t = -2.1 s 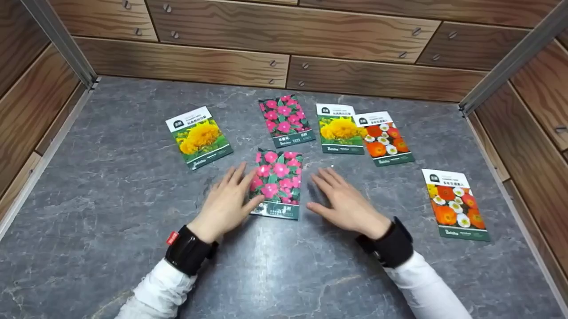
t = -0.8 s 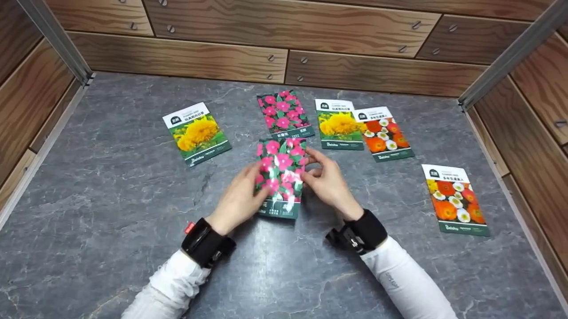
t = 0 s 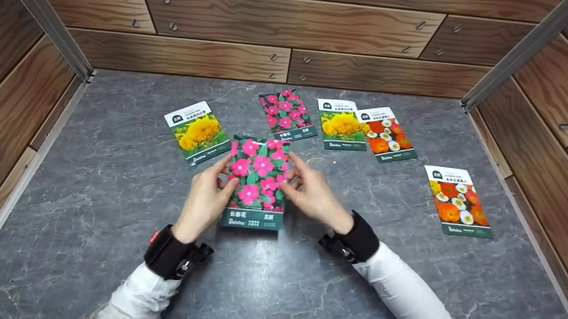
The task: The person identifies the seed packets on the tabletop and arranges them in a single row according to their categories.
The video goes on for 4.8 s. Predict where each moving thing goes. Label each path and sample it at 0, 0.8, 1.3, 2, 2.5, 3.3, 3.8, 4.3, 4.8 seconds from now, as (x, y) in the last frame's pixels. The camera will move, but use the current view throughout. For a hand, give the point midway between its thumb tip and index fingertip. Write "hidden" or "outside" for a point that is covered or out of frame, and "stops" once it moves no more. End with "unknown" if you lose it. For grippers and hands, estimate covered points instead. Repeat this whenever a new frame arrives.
pink periwinkle seed packet: (257, 183) (208, 195) (213, 201) (201, 201) stops
pink periwinkle seed packet: (287, 115) (287, 115) (287, 115) (287, 115) (287, 115) (287, 115) (287, 115) (286, 118) (283, 143)
left hand: (245, 170) (204, 186) (214, 194) (208, 202) (208, 195) (238, 183) (265, 162) (284, 159) (286, 165)
right hand: (292, 172) (242, 184) (239, 203) (227, 214) (228, 211) (274, 189) (304, 156) (302, 154) (302, 177)

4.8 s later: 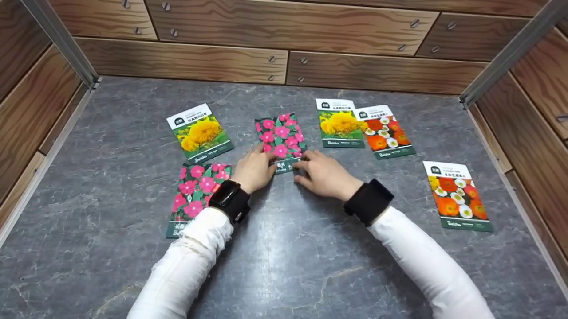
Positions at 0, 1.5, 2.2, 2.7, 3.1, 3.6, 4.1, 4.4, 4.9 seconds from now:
pink periwinkle seed packet: (281, 142) (286, 155) (282, 167) (269, 194) (268, 203) (267, 206) (267, 206) (259, 205) (255, 203)
left hand: (285, 164) (269, 163) (266, 171) (257, 196) (258, 210) (261, 206) (269, 218) (262, 216) (257, 215)
right hand: (302, 175) (318, 161) (314, 163) (298, 188) (296, 202) (292, 210) (289, 216) (284, 215) (279, 214)

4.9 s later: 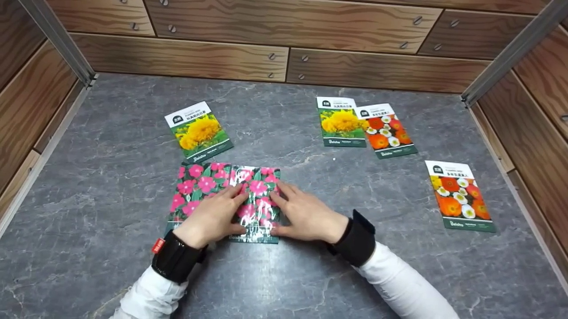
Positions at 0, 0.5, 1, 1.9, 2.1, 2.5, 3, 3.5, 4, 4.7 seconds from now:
yellow sunflower seed packet: (199, 132) (199, 132) (199, 132) (199, 132) (199, 132) (198, 131) (211, 118) (233, 104) (277, 125) (318, 149)
left hand: (257, 215) (257, 214) (257, 198) (195, 154) (198, 152) (202, 150) (208, 143) (222, 127) (260, 141) (297, 162)
right hand: (279, 214) (279, 214) (281, 198) (246, 160) (239, 150) (231, 139) (241, 126) (273, 128) (313, 154) (349, 158)

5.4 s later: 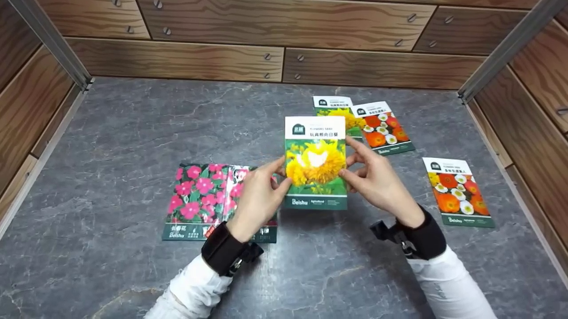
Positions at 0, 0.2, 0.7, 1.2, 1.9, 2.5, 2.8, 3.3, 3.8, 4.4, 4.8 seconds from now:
yellow sunflower seed packet: (315, 163) (316, 174) (319, 190) (314, 205) (309, 206) stops
yellow sunflower seed packet: (337, 113) (337, 113) (337, 113) (337, 113) (337, 113) (337, 113) (337, 113) (337, 113) (337, 113) (343, 121) (326, 125)
left hand: (297, 173) (301, 184) (312, 203) (314, 223) (308, 227) (303, 227) (304, 226) (309, 212) (306, 179) (296, 161) (292, 153)
right hand: (347, 160) (347, 169) (346, 182) (337, 207) (331, 213) unknown

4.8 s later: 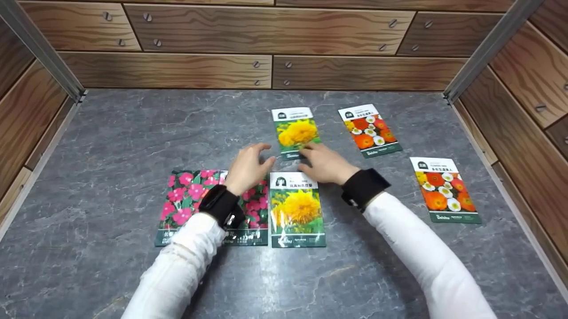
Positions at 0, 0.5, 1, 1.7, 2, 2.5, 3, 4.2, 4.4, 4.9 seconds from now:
yellow sunflower seed packet: (311, 128) (289, 134) (287, 127) (291, 135) (303, 148) (317, 155) (339, 167) (352, 196) (351, 198) (348, 205)
left hand: (282, 157) (286, 158) (286, 161) (277, 147) (286, 158) (300, 165) (322, 179) (350, 227) (348, 229) (346, 232)

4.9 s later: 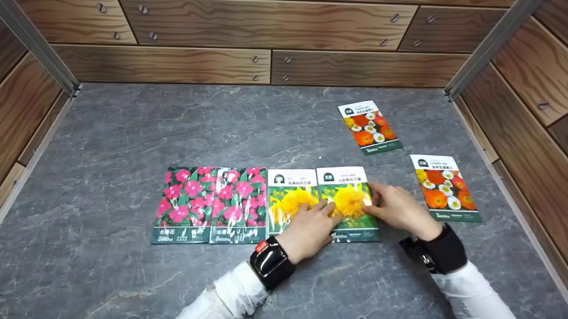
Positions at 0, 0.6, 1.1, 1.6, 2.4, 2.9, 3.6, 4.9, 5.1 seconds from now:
orange and white poppy seed packet: (370, 127) (370, 127) (370, 127) (370, 127) (370, 127) (369, 127) (314, 131) (322, 141) (327, 145)
left hand: (345, 231) (344, 233) (345, 234) (347, 232) (330, 185) (300, 157) (308, 154) (305, 149) (309, 154)
right hand: (369, 199) (370, 204) (369, 204) (369, 202) (377, 164) (384, 141) (332, 145) (353, 158) (359, 163)

